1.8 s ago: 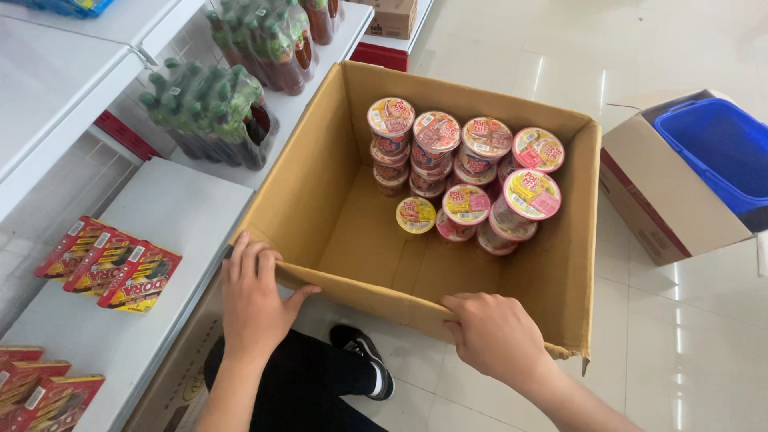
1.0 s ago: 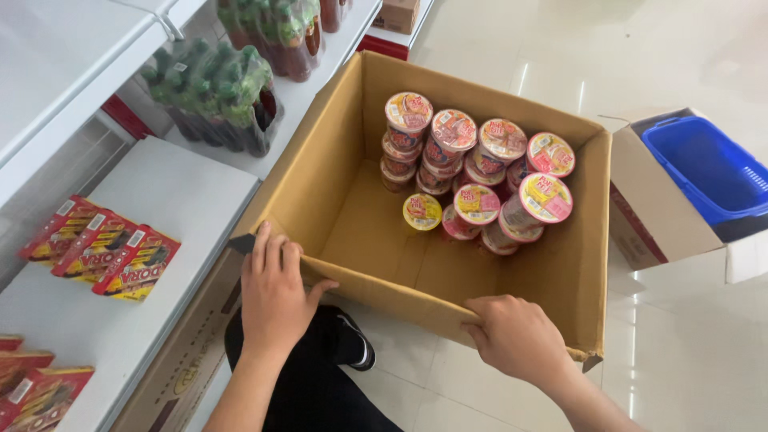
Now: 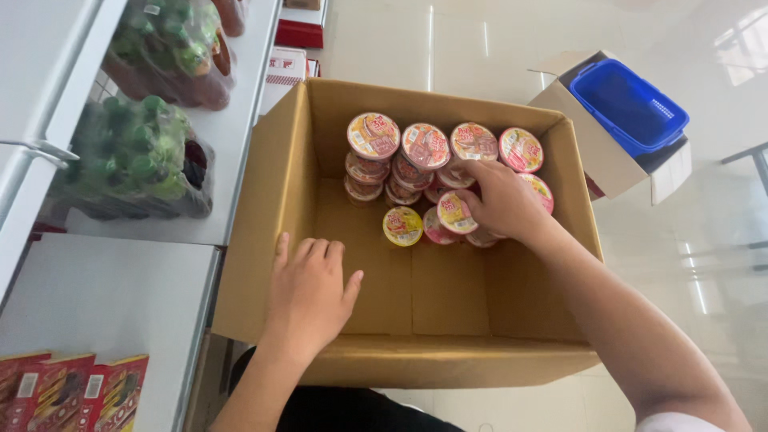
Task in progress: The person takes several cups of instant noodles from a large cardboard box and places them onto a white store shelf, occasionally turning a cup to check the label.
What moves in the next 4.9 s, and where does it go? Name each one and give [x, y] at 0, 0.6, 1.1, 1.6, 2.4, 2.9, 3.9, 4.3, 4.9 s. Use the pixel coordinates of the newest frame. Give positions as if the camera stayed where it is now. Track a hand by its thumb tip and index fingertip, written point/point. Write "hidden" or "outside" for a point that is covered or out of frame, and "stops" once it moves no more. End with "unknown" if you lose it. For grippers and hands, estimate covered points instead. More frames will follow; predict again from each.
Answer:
yellow instant noodle cup: [402, 227] [393, 221] [377, 228] [355, 225] [364, 221] [340, 188] [139, 244] [46, 260] [33, 254]
left hand: [359, 273]/[340, 254] [397, 233]/[384, 217] [379, 230]/[365, 210] [372, 235]/[364, 217] [373, 257]/[361, 228] [432, 236]/[352, 187] outside/[87, 392] unknown
right hand: [457, 196]/[453, 168] [420, 241]/[411, 233] [405, 220]/[398, 208] [404, 245]/[389, 192] [408, 247]/[389, 192] [412, 203]/[402, 142] outside/[145, 271] outside/[14, 357] outside

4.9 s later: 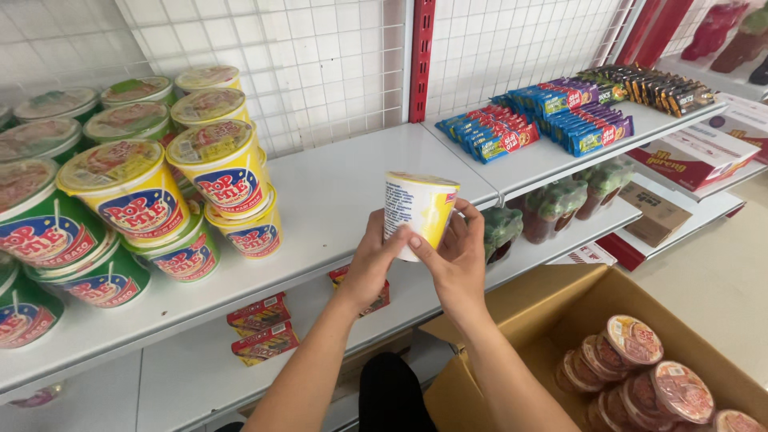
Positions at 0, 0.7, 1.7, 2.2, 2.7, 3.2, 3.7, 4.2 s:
yellow instant noodle cup: [418, 215] [383, 212] [374, 217] [375, 209] [387, 204] [330, 150] [300, 139] [295, 137]
left hand: [403, 223]/[401, 206] [362, 211]/[371, 202] [354, 211]/[336, 185] [348, 205]/[358, 203] [351, 230]/[358, 184] [361, 235]/[355, 225] stops
right hand: [408, 239]/[450, 199] [370, 253]/[418, 196] [395, 213]/[405, 183] [403, 223]/[408, 192] [368, 238]/[416, 182] [323, 169]/[345, 126] [293, 153]/[313, 121] [294, 154]/[311, 122]

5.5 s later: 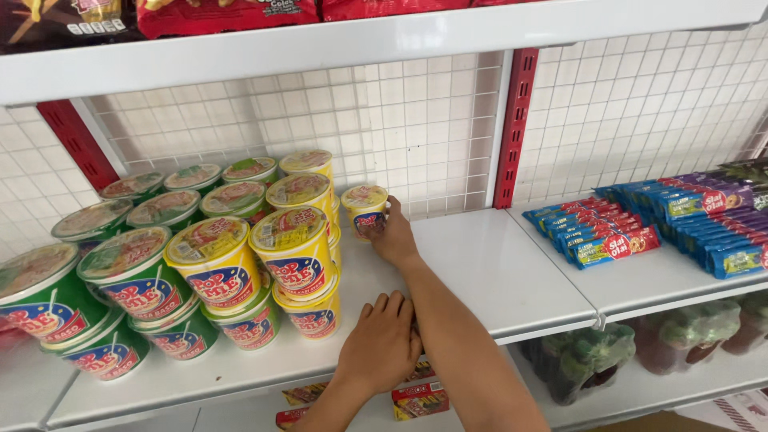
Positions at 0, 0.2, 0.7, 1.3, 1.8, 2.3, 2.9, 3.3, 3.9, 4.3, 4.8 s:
yellow instant noodle cup: [366, 211] [365, 210] [365, 212] [390, 232] hidden hidden hidden hidden hidden hidden hidden
left hand: [416, 331]/[409, 321] [415, 331]/[411, 322] [415, 333]/[409, 324] [411, 341]/[411, 331] outside outside outside outside outside outside outside
right hand: [361, 229]/[386, 197] [363, 228]/[388, 196] [367, 226]/[393, 197] [505, 297]/[523, 275] outside outside outside outside outside outside outside

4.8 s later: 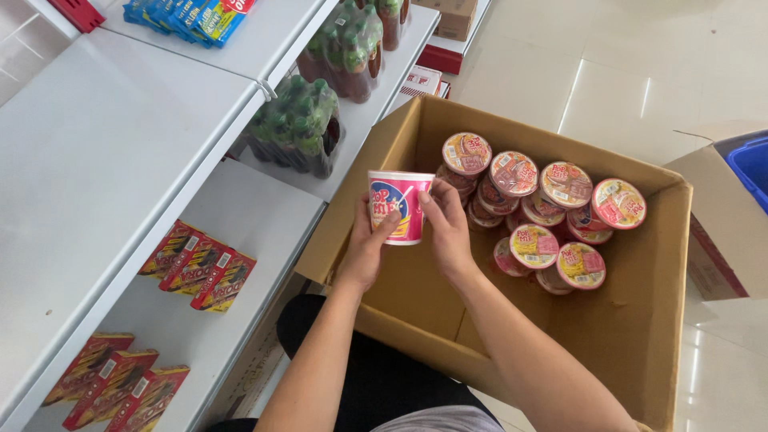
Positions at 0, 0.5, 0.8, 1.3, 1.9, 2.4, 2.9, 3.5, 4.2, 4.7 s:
pink instant noodle cup: [398, 208] [395, 203] [398, 193] [402, 205] [408, 200] [407, 197] [416, 206] [408, 203] [398, 208] [391, 220]
left hand: [400, 214]/[387, 196] [379, 214]/[382, 186] [387, 224]/[381, 180] [386, 216]/[375, 176] [382, 211]/[382, 191] [379, 209]/[378, 180] [399, 227]/[385, 190] [415, 232]/[379, 184] [376, 218]/[378, 187] [360, 249]/[358, 226]
right hand: [420, 192]/[426, 178] [419, 197]/[426, 184] [400, 225]/[424, 177] [413, 236]/[428, 178] [428, 177]/[428, 196] [418, 203]/[438, 191] [451, 208]/[419, 203] [411, 199]/[428, 186] [397, 216]/[425, 182] [380, 249]/[410, 182]

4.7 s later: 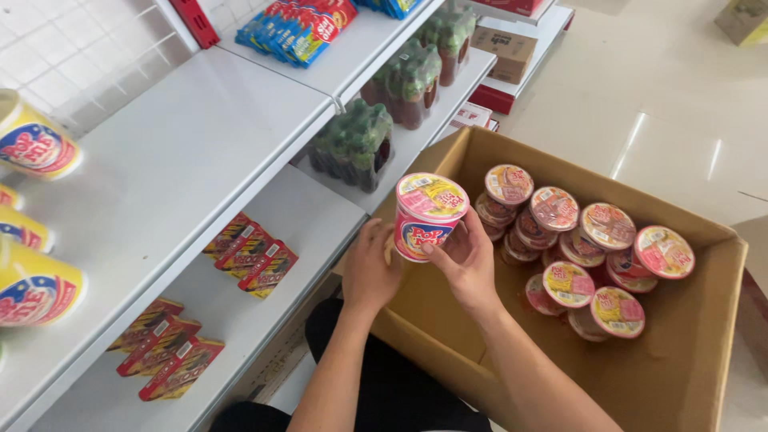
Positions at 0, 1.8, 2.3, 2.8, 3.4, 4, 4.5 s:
pink instant noodle cup: [428, 217] outside outside outside hidden hidden hidden
pink instant noodle cup: [566, 287] [566, 287] [566, 287] [566, 287] [566, 287] [561, 274] [553, 269]
right hand: [413, 250]/[449, 194] outside outside [125, 157]/[114, 118] [527, 230]/[525, 215] [539, 299]/[570, 274] [537, 289]/[564, 265]

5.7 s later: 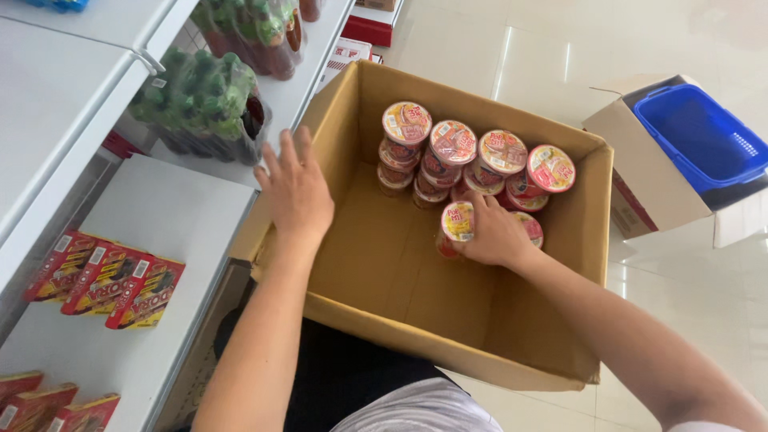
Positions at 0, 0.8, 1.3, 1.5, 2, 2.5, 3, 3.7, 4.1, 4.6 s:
pink instant noodle cup: [457, 224] [471, 238] [471, 238] [471, 238] [471, 238] [464, 240] [359, 236] [105, 266] outside outside
large open cardboard box: [434, 228] [438, 225] [440, 257] [443, 274] [446, 345] stops
left hand: [309, 187]/[304, 138] [301, 193]/[282, 192] [296, 216]/[280, 207] [291, 228]/[274, 220] [346, 236]/[328, 199] [372, 255]/[372, 229] [379, 296]/[342, 220] [148, 321]/[75, 258] outside/[2, 279] outside
right hand: [450, 245]/[464, 202] [589, 231]/[646, 203] [588, 250]/[591, 249] [589, 257]/[595, 254] [512, 262]/[524, 235] [451, 262]/[476, 231] [372, 239]/[374, 194] [93, 284]/[110, 179] outside outside

